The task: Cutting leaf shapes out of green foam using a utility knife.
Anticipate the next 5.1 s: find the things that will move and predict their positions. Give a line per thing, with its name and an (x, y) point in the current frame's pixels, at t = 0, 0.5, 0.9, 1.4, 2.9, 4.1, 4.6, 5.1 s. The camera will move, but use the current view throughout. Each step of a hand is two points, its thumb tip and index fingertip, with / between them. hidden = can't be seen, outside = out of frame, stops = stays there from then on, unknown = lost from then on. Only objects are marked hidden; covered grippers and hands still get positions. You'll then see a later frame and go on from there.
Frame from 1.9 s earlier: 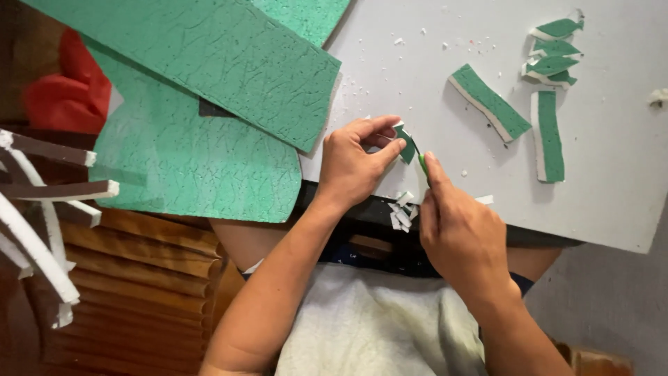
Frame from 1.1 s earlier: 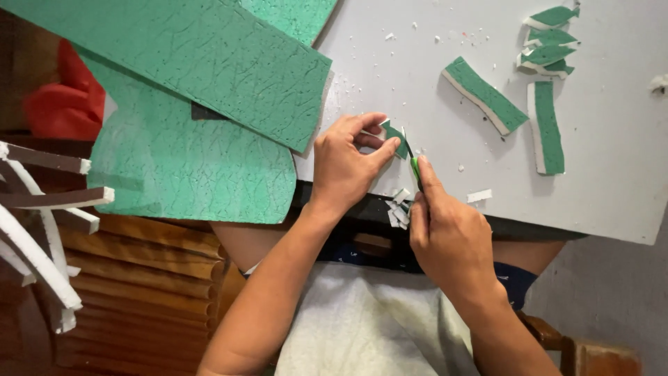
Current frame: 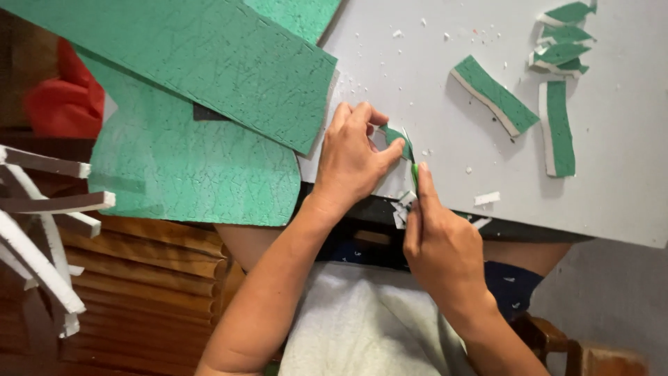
green utility knife: (414, 171) (417, 202) (484, 201) (438, 143) (486, 166) (432, 149) (429, 143) (438, 155)
small green foam leaf: (396, 141) (397, 142) (398, 146) (396, 148) (403, 132) (416, 121) stops
left hand: (401, 144)/(383, 123) (399, 142)/(386, 125) (392, 148)/(385, 126) (387, 153)/(381, 124) (402, 153)/(396, 117) (409, 126)/(417, 109) (410, 126)/(418, 109) (414, 125)/(415, 110)
right hand: (418, 211)/(419, 165) (421, 235)/(425, 196) (482, 223)/(474, 214) (420, 165)/(426, 147) (476, 189)/(459, 165) (439, 185)/(436, 140) (437, 181)/(434, 136) (441, 193)/(443, 146)

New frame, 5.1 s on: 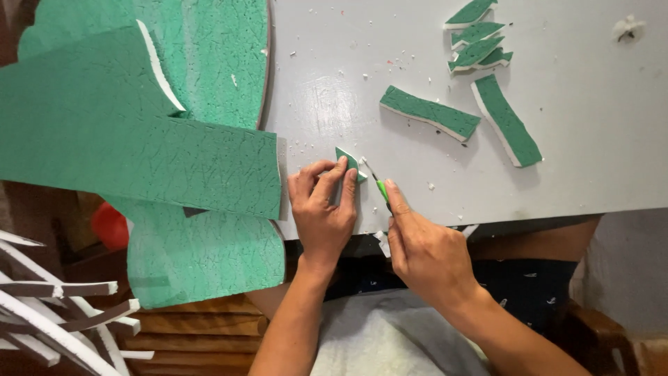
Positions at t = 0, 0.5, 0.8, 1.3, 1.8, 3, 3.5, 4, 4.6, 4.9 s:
green utility knife: (382, 189) (373, 184) (372, 182) (388, 197) (376, 138) (407, 200) (472, 177) (521, 151) (494, 153) (422, 185)
small green foam leaf: (351, 165) (350, 163) (350, 163) (349, 162) (344, 167) (354, 183) (353, 186) (432, 31) (434, 19) (434, 19)
green foam strip piece: (430, 114) (430, 114) (430, 114) (430, 114) (430, 114) (430, 114) (430, 114) (430, 114) (405, 155) (394, 162)
left hand: (351, 169)/(346, 157) (354, 168)/(345, 158) (353, 168)/(346, 158) (351, 169)/(344, 160) (347, 181)/(328, 160) (343, 187)/(333, 162) (354, 191)/(344, 175) (436, 35)/outside (373, 163)/(376, 142) (367, 170)/(379, 156)
right hand: (397, 222)/(383, 180) (392, 215)/(375, 176) (390, 212)/(373, 172) (406, 235)/(393, 190) (382, 163)/(372, 153) (413, 228)/(410, 190) (475, 198)/(475, 181) (522, 170)/(510, 149) (499, 184)/(495, 155) (434, 215)/(425, 175)

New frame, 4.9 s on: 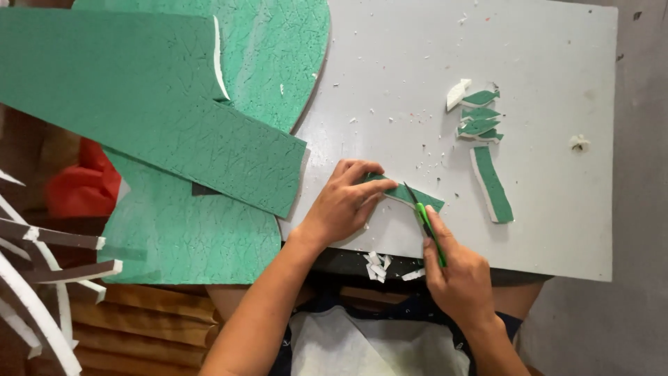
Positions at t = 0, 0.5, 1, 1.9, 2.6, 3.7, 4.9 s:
green utility knife: (424, 217) (417, 215) (413, 207) (457, 215) (438, 190) (448, 217) (406, 238)
green foam strip piece: (404, 193) (402, 193) (404, 193) (386, 190) (399, 201) (378, 215) (368, 207)
left hand: (381, 193)/(395, 184) (377, 192)/(398, 187) (390, 194)/(397, 189) (378, 197)/(383, 164) (396, 230)/(373, 182) (366, 220)/(370, 208) (361, 199)/(364, 185)
right hand: (427, 245)/(429, 209) (425, 241)/(421, 207) (424, 238)/(418, 202) (459, 237)/(449, 225) (400, 196)/(417, 197) (447, 237)/(437, 230) (413, 261)/(408, 228)

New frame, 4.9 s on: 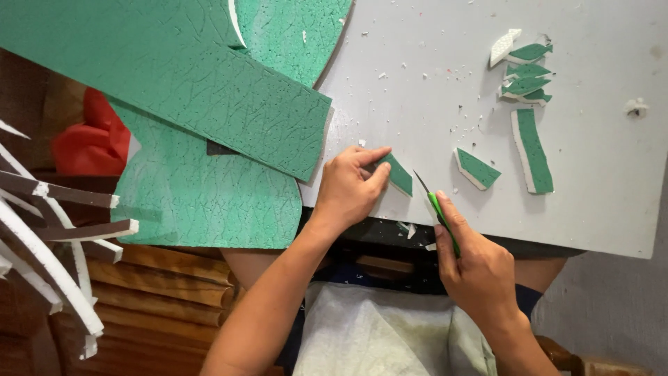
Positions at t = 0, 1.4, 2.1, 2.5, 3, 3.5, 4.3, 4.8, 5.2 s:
green utility knife: (436, 207) (423, 194) (419, 196) (418, 194) (421, 194) (421, 195) (432, 230) (447, 208) (432, 218)
green foam strip piece: (395, 173) (399, 172) (395, 176) (394, 175) (396, 174) (395, 173) (393, 174) (392, 180) (396, 193)
left hand: (389, 164)/(391, 150) (404, 175)/(393, 154) (402, 177)/(386, 163) (399, 176)/(382, 165) (402, 175)/(381, 163) (402, 174)/(380, 162) (399, 177)/(380, 165) (393, 185)/(386, 161) (391, 202)/(395, 186)
right hand: (442, 231)/(440, 196) (431, 223)/(428, 186) (433, 231)/(427, 193) (429, 225)/(424, 189) (430, 227)/(427, 190) (435, 231)/(429, 191) (443, 267)/(439, 228) (449, 225)/(448, 193) (440, 251)/(441, 210)

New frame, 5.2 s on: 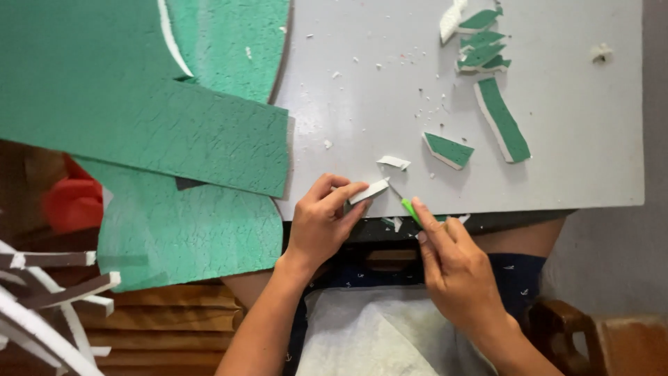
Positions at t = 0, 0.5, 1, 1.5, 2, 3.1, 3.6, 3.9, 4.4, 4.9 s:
green utility knife: (409, 209) (399, 205) (400, 203) (453, 257) (450, 263) (401, 196) (372, 190) (368, 188) stops
green foam strip piece: (368, 191) (370, 191) (371, 191) (363, 187) (363, 189) (355, 185) stops
left hand: (366, 201)/(366, 185) (370, 199)/(371, 185) (370, 198)/(370, 184) (360, 195)/(357, 185) (364, 201)/(356, 169) (344, 177)/(343, 167) (346, 175)/(348, 163) (347, 175)/(349, 163) (347, 175)/(349, 162) (347, 175)/(345, 169)
right hand: (424, 241)/(416, 199) (412, 237)/(406, 198) (412, 234)/(406, 197) (471, 277)/(455, 260) (463, 276)/(444, 260) (402, 214)/(399, 182) (384, 209)/(375, 183) (383, 213)/(372, 182) (386, 218)/(372, 183) (386, 219)/(372, 179)

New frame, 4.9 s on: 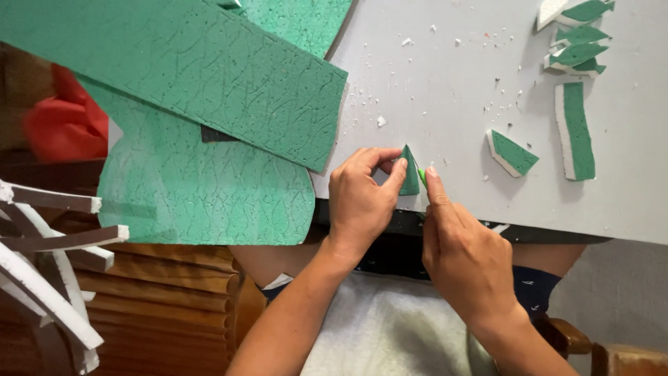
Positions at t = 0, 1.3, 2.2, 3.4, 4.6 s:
green utility knife: (422, 175) (423, 179) (425, 185) (468, 158) (440, 191)
green foam strip piece: (408, 172) (407, 172) (408, 171) (414, 192) (416, 166)
left hand: (403, 162)/(401, 154) (404, 162)/(396, 170) (403, 163)/(394, 172) (410, 185)/(406, 160) (407, 164)/(407, 148)
right hand: (435, 217)/(430, 172) (438, 219)/(432, 174) (440, 225)/(433, 180) (438, 174)/(445, 159) (452, 224)/(449, 188)

